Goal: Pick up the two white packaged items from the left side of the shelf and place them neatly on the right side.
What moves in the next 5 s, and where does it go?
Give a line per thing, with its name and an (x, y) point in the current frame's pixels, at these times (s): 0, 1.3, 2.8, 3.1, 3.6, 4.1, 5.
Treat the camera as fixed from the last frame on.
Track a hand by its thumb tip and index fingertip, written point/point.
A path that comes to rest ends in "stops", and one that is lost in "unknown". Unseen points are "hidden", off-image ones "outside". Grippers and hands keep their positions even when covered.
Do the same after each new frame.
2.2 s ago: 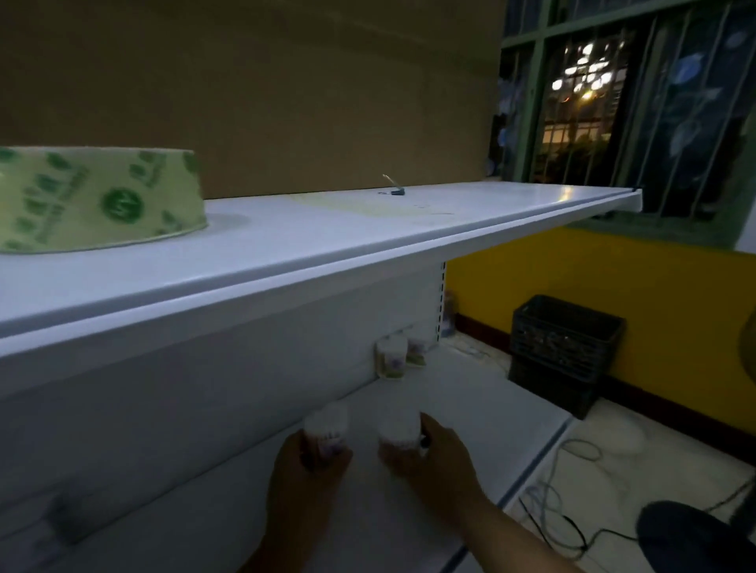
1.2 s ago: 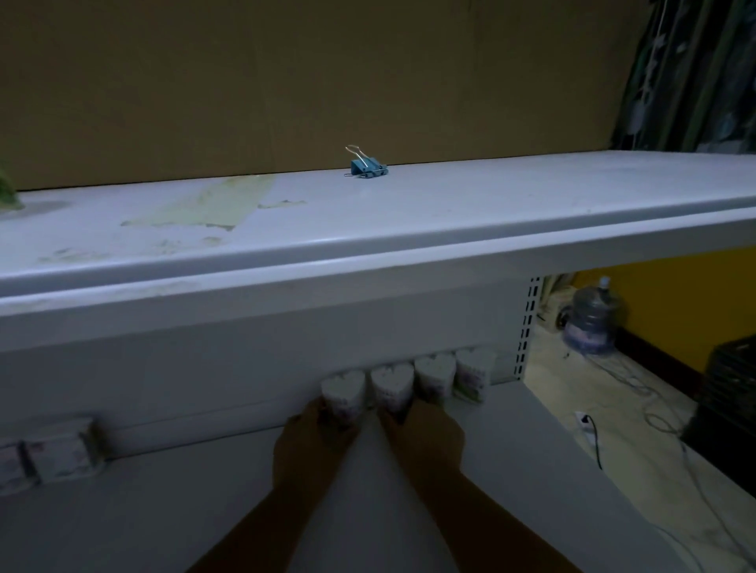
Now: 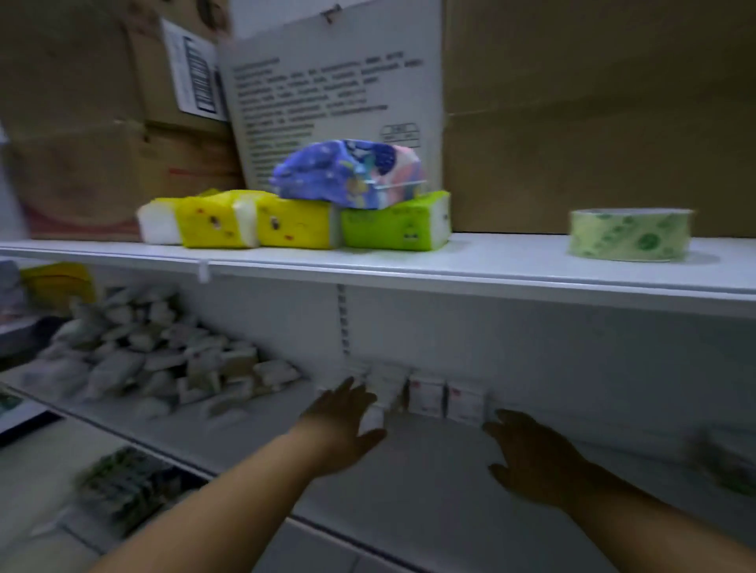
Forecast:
heart-shaped cotton swab tub: hidden (138, 379) (344, 439) (528, 501) (746, 492) outside outside
heart-shaped cotton swab tub: hidden (185, 383) (401, 463) (598, 541) outside outside outside
left hand: (399, 422)/(378, 382) (172, 395)/(157, 392) (369, 468)/(399, 429) (559, 567)/(547, 480) outside/(728, 478) outside outside
right hand: (481, 452)/(474, 403) (207, 393)/(219, 372) (420, 467)/(444, 461) (622, 546)/(631, 541) outside outside outside

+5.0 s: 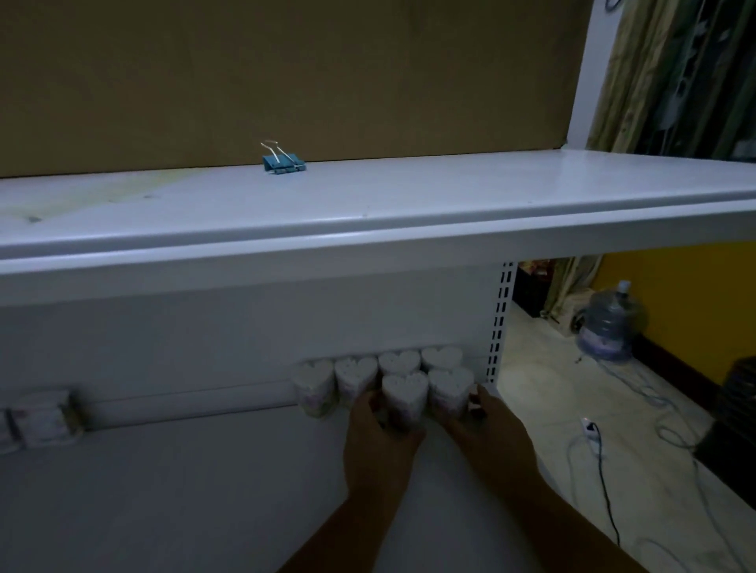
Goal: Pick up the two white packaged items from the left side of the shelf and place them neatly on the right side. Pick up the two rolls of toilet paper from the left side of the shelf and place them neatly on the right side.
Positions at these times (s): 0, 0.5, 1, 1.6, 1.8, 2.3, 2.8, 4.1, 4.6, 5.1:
heart-shaped cotton swab tub: (405, 397) (362, 418) hidden hidden hidden hidden hidden hidden hidden hidden
heart-shaped cotton swab tub: (450, 390) (399, 421) hidden hidden hidden hidden hidden hidden hidden hidden
left hand: (426, 428)/(387, 389) (175, 469)/(172, 411) outside outside outside outside outside outside outside outside
right hand: (438, 410)/(455, 389) (221, 495)/(236, 441) outside outside outside outside outside outside outside outside

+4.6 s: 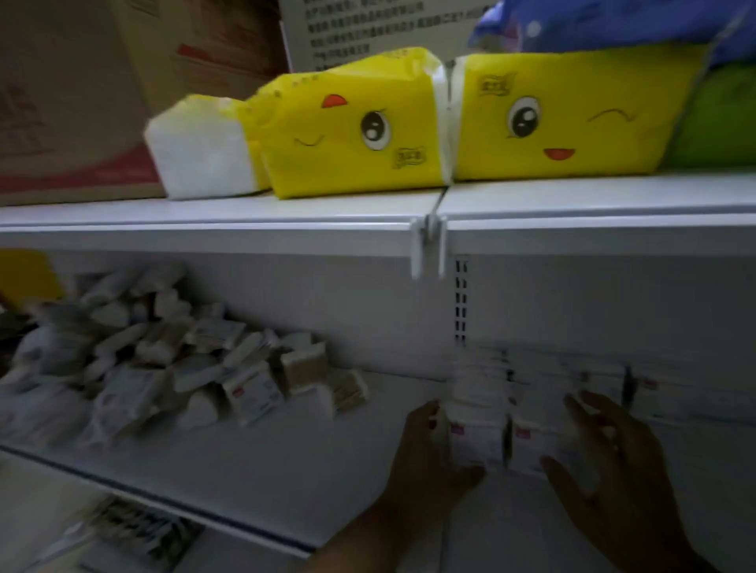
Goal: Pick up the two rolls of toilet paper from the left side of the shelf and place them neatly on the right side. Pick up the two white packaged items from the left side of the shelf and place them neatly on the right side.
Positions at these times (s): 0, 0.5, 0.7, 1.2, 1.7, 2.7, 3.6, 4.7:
white cotton swab packet: (253, 392) (253, 392) (253, 392) (261, 383) (317, 400) (477, 452) hidden hidden
white cotton swab packet: (305, 366) (305, 366) (305, 366) (302, 363) (387, 375) (548, 462) hidden hidden
heart-shaped cotton swab tub: hidden hidden hidden hidden (253, 384) (253, 384) (253, 384) (280, 386)
left hand: (478, 469)/(443, 408) (244, 437)/(244, 412) (234, 428)/(232, 394) (250, 397)/(248, 387) (299, 405)/(296, 386) (475, 465)/(464, 422) (316, 438)/(311, 427) (197, 386)/(223, 385)
right hand: (548, 446)/(560, 394) (300, 444)/(299, 434) (294, 412)/(296, 388) (286, 356)/(303, 356) (379, 371)/(386, 364) (557, 479)/(571, 479) (307, 436)/(302, 431) (282, 379)/(299, 370)

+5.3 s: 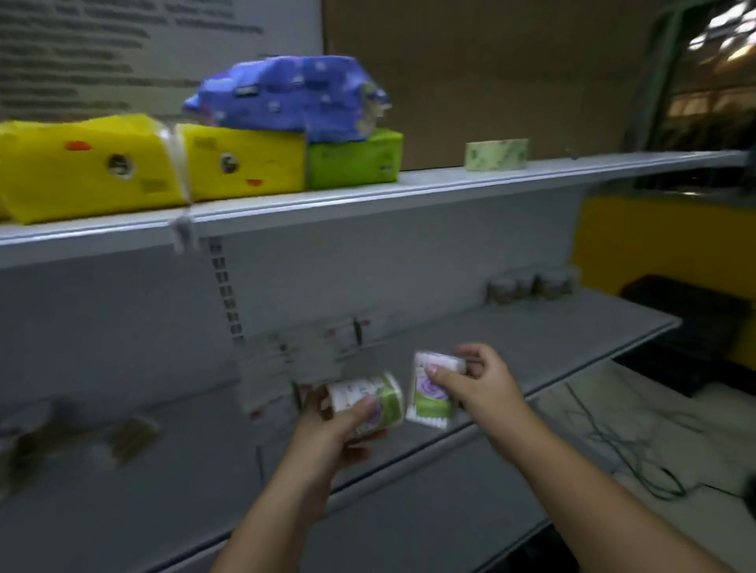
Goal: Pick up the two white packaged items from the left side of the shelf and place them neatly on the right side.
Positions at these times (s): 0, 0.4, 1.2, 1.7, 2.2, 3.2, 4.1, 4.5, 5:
heart-shaped cotton swab tub: (366, 403) (512, 355) (516, 290) (512, 289) stops
heart-shaped cotton swab tub: (435, 388) (561, 358) (544, 293) (541, 277) (557, 271) hidden hidden hidden hidden
white cotton swab packet: outside outside outside outside outside outside outside outside (235, 421)
white cotton swab packet: outside outside outside outside outside outside outside outside (301, 381)
left hand: (383, 400)/(366, 389) (538, 363)/(503, 352) (535, 299)/(504, 285) (522, 300)/(508, 284) (466, 300)/(432, 282) outside outside outside (253, 445)/(239, 431)
right hand: (427, 373)/(448, 352) (553, 347)/(569, 335) (540, 299)/(546, 292) (532, 293)/(534, 289) (496, 327)/(480, 316) (37, 527)/(25, 494) outside (21, 393)/(38, 362) (321, 381)/(328, 355)

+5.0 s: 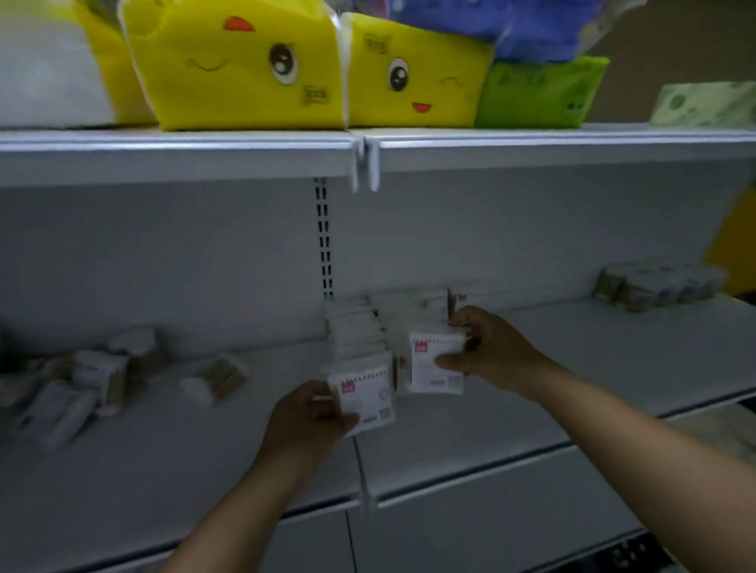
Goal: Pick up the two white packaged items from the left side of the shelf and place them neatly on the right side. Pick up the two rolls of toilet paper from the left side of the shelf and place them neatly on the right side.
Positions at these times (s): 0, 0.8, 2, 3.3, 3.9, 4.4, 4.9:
white cotton swab packet: (363, 395) (378, 379) (378, 379) (378, 379) (378, 379) hidden hidden
white cotton swab packet: (57, 413) (57, 413) (45, 398) (367, 410) (370, 406) hidden hidden
white cotton swab packet: (100, 379) (100, 379) (108, 376) (444, 390) (430, 394) hidden hidden
left hand: (355, 412)/(345, 396) (330, 425)/(310, 385) (46, 411)/(61, 400) (364, 416)/(341, 383) (388, 415)/(316, 362) (220, 427)/(210, 391) (77, 401)/(106, 371)
right hand: (436, 359)/(445, 331) (399, 350)/(395, 326) (88, 387)/(118, 367) (434, 405)/(446, 357) (429, 402)/(460, 352) (273, 417)/(275, 370) (124, 365)/(143, 325)

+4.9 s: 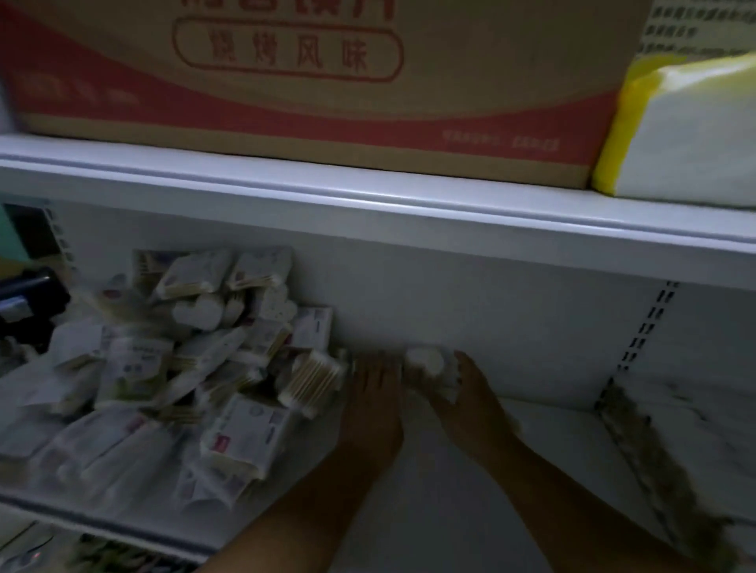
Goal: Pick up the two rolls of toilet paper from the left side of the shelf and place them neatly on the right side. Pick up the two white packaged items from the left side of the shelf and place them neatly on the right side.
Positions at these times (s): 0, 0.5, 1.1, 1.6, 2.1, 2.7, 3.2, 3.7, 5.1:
heart-shaped cotton swab tub: (376, 364) (426, 384) outside hidden outside outside outside outside hidden
heart-shaped cotton swab tub: (426, 369) (477, 379) outside hidden hidden outside outside outside hidden
left hand: (387, 408)/(395, 380) (425, 400)/(421, 393) outside unknown
right hand: (426, 385)/(441, 350) (482, 374)/(506, 362) unknown

